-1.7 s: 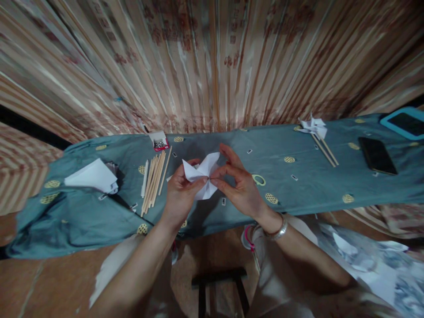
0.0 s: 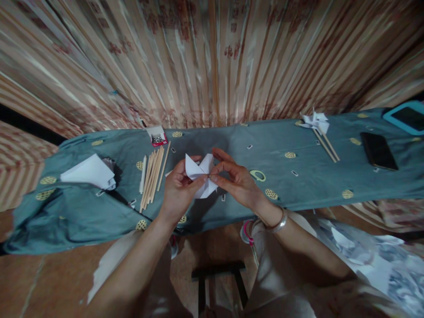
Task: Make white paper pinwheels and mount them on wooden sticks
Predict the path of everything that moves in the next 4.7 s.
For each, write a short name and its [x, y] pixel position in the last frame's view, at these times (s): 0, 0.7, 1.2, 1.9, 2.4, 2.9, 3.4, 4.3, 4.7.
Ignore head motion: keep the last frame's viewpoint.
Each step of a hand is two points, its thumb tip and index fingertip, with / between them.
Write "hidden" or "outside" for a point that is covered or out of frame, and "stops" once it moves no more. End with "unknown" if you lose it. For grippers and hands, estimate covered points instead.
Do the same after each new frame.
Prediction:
left hand: [213, 175]/[200, 160] [214, 178]/[203, 164] [213, 177]/[203, 164] [214, 179]/[203, 166] [212, 178]/[202, 166] [211, 175]/[202, 164] [212, 176]/[204, 166] [203, 172]/[195, 163] [212, 174]/[205, 167]
right hand: [208, 178]/[211, 178] [208, 179]/[212, 179] [210, 179]/[216, 149] [210, 177]/[214, 157] [209, 177]/[213, 158] [209, 175]/[222, 144] [211, 179]/[210, 180] [217, 181]/[214, 174] [215, 180]/[217, 183]

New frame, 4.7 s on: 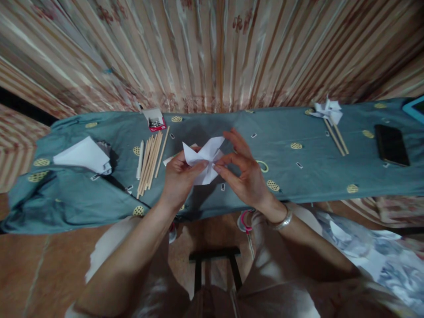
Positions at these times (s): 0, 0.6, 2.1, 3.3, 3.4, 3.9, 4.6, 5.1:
white paper pinwheel: [207, 161] [207, 161] [190, 149] [195, 154] stops
small metal thumbtack: [214, 164] [213, 165] [223, 173] hidden hidden hidden hidden hidden
left hand: [211, 161]/[204, 154] [214, 163]/[206, 152] [192, 152]/[183, 146] [200, 156]/[191, 148] [200, 156]/[192, 148] stops
right hand: [214, 168]/[216, 171] [214, 166]/[215, 170] [227, 171]/[224, 173] [216, 179]/[218, 181] [214, 181]/[216, 182] [225, 178]/[221, 183] stops

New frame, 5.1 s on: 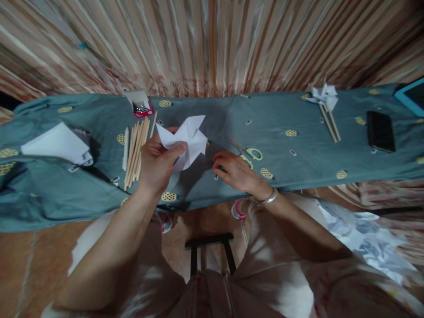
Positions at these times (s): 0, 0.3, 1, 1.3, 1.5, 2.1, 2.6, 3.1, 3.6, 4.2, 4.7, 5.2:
white paper pinwheel: [185, 142] [185, 141] [187, 142] [189, 143] [192, 146] [193, 146] [201, 155] [201, 156] [201, 156] [201, 157] [202, 156] [203, 153]
left hand: [190, 145]/[183, 132] [188, 145]/[181, 131] [190, 146]/[184, 133] [193, 147]/[185, 136] [195, 149]/[187, 139] [196, 148]/[188, 140] [209, 156]/[202, 145] [210, 156]/[201, 146] [210, 157]/[201, 147] [209, 159]/[202, 147] [214, 161]/[204, 147] [211, 157]/[202, 144]
right hand: [215, 169]/[214, 173] [216, 171]/[215, 175] [219, 171]/[219, 176] [218, 170]/[220, 173] [216, 173]/[217, 174] [220, 168]/[217, 174] [211, 161]/[211, 163] [209, 160]/[208, 161] [209, 160]/[209, 161] [209, 161]/[209, 161] [209, 160]/[210, 161] [206, 157]/[218, 121]

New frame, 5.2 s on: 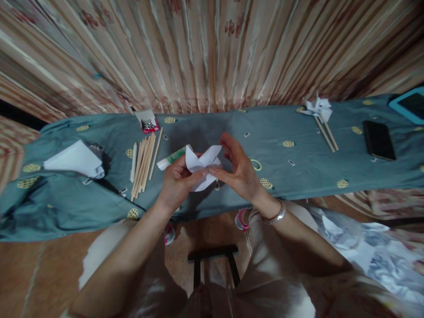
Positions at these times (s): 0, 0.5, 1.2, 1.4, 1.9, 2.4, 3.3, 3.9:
right hand: [207, 171]/[217, 137] [205, 168]/[212, 141] [206, 167]/[212, 143] [206, 167]/[211, 144] [205, 168]/[210, 146] [205, 167]/[211, 149] stops

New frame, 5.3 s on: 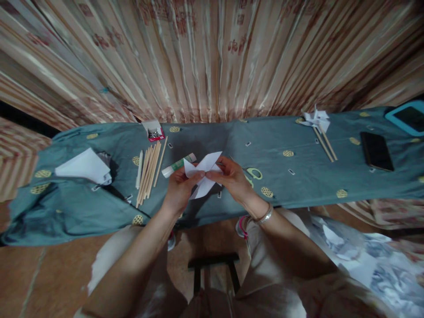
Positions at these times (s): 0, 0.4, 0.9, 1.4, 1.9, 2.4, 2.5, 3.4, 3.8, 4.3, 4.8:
white paper pinwheel: [204, 174] [202, 172] [197, 172] [195, 175] [196, 176] [195, 175] [196, 175] [206, 168] [209, 168] [218, 172] [220, 216]
small metal thumbtack: [205, 174] [203, 172] hidden hidden hidden hidden hidden [207, 168] [210, 167] [219, 171] hidden
wooden stick: hidden hidden hidden hidden hidden hidden hidden hidden hidden [175, 180] [195, 202]
left hand: [208, 173]/[202, 168] [205, 171]/[201, 166] [202, 171]/[197, 167] [199, 174]/[195, 171] [200, 175]/[195, 171] [198, 175]/[193, 169] [198, 175]/[193, 169] [161, 164]/[164, 161] [159, 165]/[162, 160] [180, 185]/[180, 186] unknown
right hand: [204, 174]/[208, 163] [202, 172]/[206, 162] [198, 172]/[202, 163] [195, 177]/[199, 167] [197, 177]/[199, 166] [196, 176]/[199, 167] [197, 176]/[199, 166] [207, 168]/[211, 160] [210, 167]/[213, 159] [219, 173]/[219, 166] [224, 212]/[223, 210]

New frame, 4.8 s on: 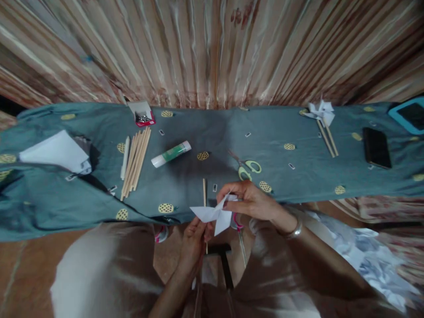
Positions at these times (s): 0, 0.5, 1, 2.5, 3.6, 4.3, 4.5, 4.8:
white paper pinwheel: [216, 213] [209, 198] [208, 193] [208, 191] [204, 183] stops
wooden stick: [189, 196] [206, 214] [208, 215] [207, 214] [207, 222] stops
right hand: [221, 208]/[220, 205] [216, 196]/[210, 195] [214, 191]/[209, 189] [213, 189]/[209, 186] unknown

